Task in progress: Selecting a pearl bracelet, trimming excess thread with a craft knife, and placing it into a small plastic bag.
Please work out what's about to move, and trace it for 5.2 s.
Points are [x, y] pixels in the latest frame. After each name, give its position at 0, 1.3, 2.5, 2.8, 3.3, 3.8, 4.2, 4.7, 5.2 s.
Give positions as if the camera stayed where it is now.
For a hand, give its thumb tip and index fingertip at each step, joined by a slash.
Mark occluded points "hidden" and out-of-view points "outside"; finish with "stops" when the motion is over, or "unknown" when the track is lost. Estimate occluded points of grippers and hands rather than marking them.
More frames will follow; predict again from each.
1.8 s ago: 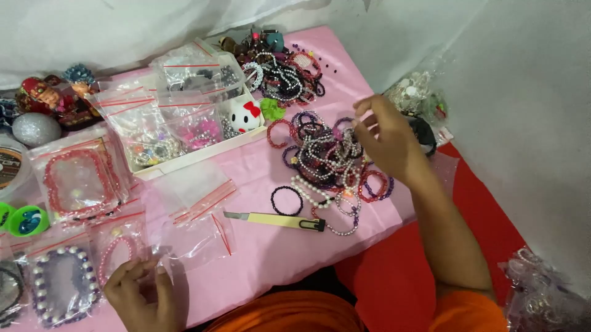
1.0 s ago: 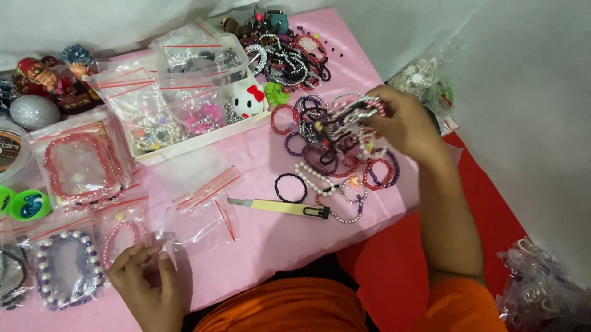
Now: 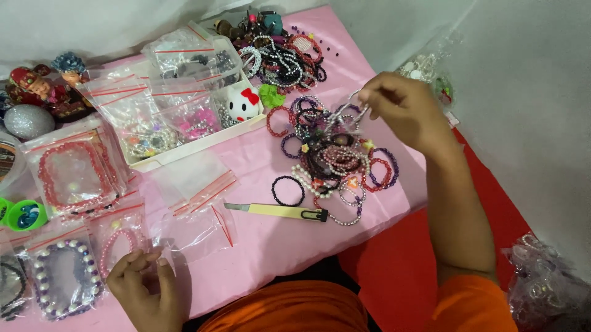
white pearl bracelet: hidden hidden hidden hidden hidden hidden hidden [337, 151] [311, 151]
bunch of mixed bead bracelets: [340, 143] [326, 168] [357, 133] [379, 114] [344, 142] [333, 150] stops
red bead bracelet: [281, 121] [295, 135] [275, 146] stops
left hand: [162, 264]/[156, 253] [160, 266]/[152, 256] [164, 262]/[157, 252] [165, 263]/[159, 252] [165, 262]/[157, 251] [166, 261]/[159, 250] [165, 264]/[161, 253] [165, 264]/[160, 254] [194, 267]/[195, 251]
right hand: [362, 92]/[359, 103] [279, 114]/[282, 120] [368, 117]/[364, 111] [387, 107]/[381, 97] [362, 118]/[361, 117] [317, 153]/[309, 137] [343, 113]/[348, 94] [323, 136]/[325, 138] [325, 137]/[327, 148]

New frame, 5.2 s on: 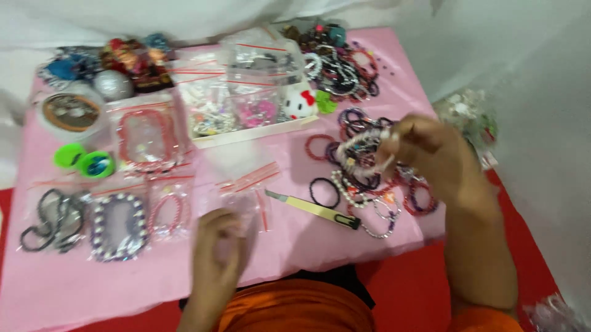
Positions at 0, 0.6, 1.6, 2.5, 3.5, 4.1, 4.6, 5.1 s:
white pearl bracelet: [366, 153] [303, 231] [296, 228] [250, 208] [307, 223] [268, 214] [265, 210] [269, 222]
yellow craft knife: [312, 209] [312, 209] [312, 209] [319, 191] [358, 200] [336, 213] [344, 219] [353, 218]
left hand: [237, 237]/[240, 224] [251, 235]/[275, 237] [241, 239]/[253, 232] [247, 210]/[252, 206] [292, 258]/[295, 246] [261, 229]/[282, 194] [276, 240]/[274, 200] [277, 250]/[278, 221]
right hand: [383, 142]/[382, 153] [353, 215]/[338, 217] [345, 226]/[332, 220] [323, 201]/[324, 199] [344, 206]/[325, 212] [314, 225]/[307, 212] [316, 230]/[305, 220] [312, 232]/[305, 227]

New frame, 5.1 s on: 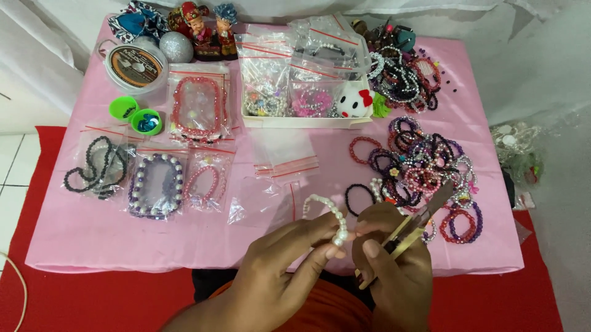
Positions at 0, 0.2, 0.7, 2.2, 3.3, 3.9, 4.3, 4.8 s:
white pearl bracelet: [325, 219] [336, 224] [335, 225] [320, 237] [315, 242] [323, 241] stops
yellow craft knife: [406, 234] [399, 238] [402, 241] [358, 264] [338, 283] [338, 278] stops
left hand: [333, 250]/[338, 221] [332, 252]/[343, 224] [335, 254]/[343, 225] [320, 262]/[325, 245] [319, 266]/[326, 246] [317, 263]/[329, 238] [318, 262]/[330, 237] [315, 258]/[330, 232]
right hand: [368, 240]/[359, 233] [359, 243]/[347, 234] [354, 239]/[351, 239] [364, 263]/[348, 239] [346, 290]/[333, 259] [347, 286]/[341, 254] [349, 283]/[342, 251] [346, 281]/[342, 251]

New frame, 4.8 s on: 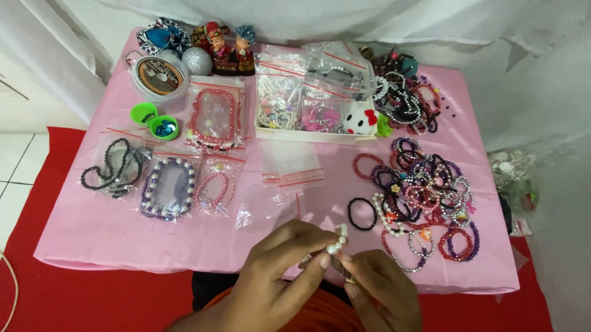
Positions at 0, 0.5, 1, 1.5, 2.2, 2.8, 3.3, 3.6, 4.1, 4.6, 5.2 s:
white pearl bracelet: [336, 242] [341, 241] [338, 238] [328, 232] [328, 232] [337, 264] [340, 279] [342, 280] [344, 281] [346, 283] [349, 278]
yellow craft knife: [345, 272] [349, 268] [351, 267] [353, 261] [379, 250] [357, 224] stops
left hand: [326, 256]/[340, 234] [327, 253]/[343, 234] [324, 252]/[337, 230] [320, 246]/[327, 228] [317, 250]/[330, 229] [333, 284]/[328, 258] [337, 293]/[332, 273] [334, 287]/[336, 281] [334, 287]/[334, 277] [341, 289]/[333, 277] [327, 273]/[331, 279]
right hand: [350, 284]/[348, 255] [352, 280]/[347, 251] [348, 280]/[342, 250] [356, 277]/[356, 243] [347, 235]/[347, 217] [363, 290]/[356, 282] [348, 281]/[351, 277] [350, 285]/[349, 279] [356, 282]/[354, 282] [349, 285]/[345, 272] [352, 280]/[352, 270]

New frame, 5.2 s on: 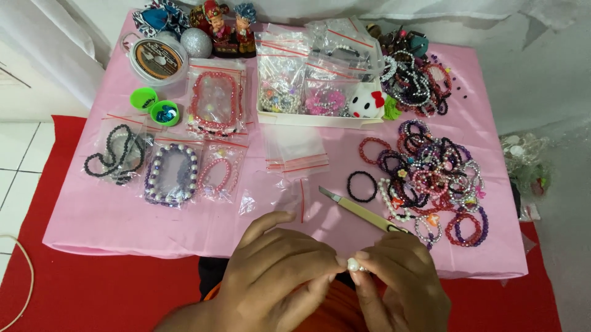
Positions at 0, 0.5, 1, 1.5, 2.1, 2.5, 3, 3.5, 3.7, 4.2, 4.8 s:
white pearl bracelet: [354, 265] [355, 270] [354, 269] [328, 247] [294, 225] [342, 236] [341, 251] [329, 253] [330, 254] [317, 255] [296, 244]
yellow craft knife: [365, 213] [365, 213] [365, 213] [365, 213] [351, 194] [415, 246] [425, 253] [373, 270] [372, 268] [363, 276] [357, 269]
left hand: [330, 260]/[334, 265] [330, 264]/[341, 269] [331, 266]/[336, 271] [327, 256]/[327, 230] [293, 229]/[299, 222] [337, 242]/[347, 228] [355, 256]/[354, 246] [343, 255]/[342, 240] [338, 257]/[335, 243] [326, 255]/[333, 246] [314, 248]/[320, 247]
right hand: [357, 267]/[357, 256] [361, 272]/[361, 260] [361, 271]/[360, 261] [349, 244]/[349, 235] [352, 202]/[355, 192] [374, 243]/[372, 234] [368, 252]/[366, 246] [354, 287]/[346, 267] [360, 288]/[356, 266] [371, 288]/[353, 267] [354, 280]/[343, 264]

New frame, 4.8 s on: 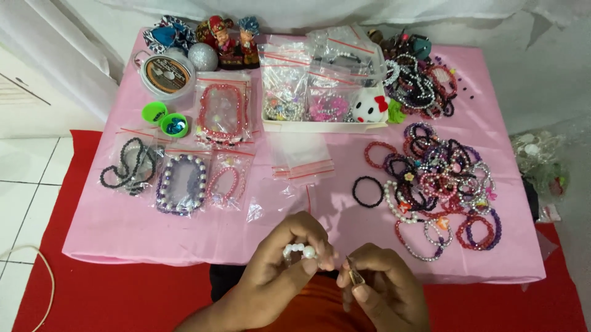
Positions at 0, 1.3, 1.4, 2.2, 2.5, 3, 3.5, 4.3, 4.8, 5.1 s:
white pearl bracelet: [299, 251] [311, 281] [314, 281] [318, 286] [324, 285] [324, 285] [309, 268] [311, 288] [317, 291] [318, 292]
yellow craft knife: [356, 276] [349, 289] [351, 286] [353, 291] [352, 291] [353, 286] [354, 276] [349, 293] stops
left hand: [317, 254]/[323, 254] [328, 269]/[320, 273] [332, 272]/[322, 274] [338, 274]/[331, 275] [329, 268]/[331, 276] [331, 268]/[332, 277] [318, 255]/[319, 257] [320, 274]/[328, 271] [330, 274]/[325, 277] [336, 275]/[327, 275]
right hand: [359, 286]/[347, 270] [349, 310]/[340, 281] [358, 306]/[347, 276] [360, 306]/[348, 276] [358, 304]/[344, 275] [358, 301]/[341, 274] [363, 294]/[349, 260] [355, 311]/[349, 278] stops

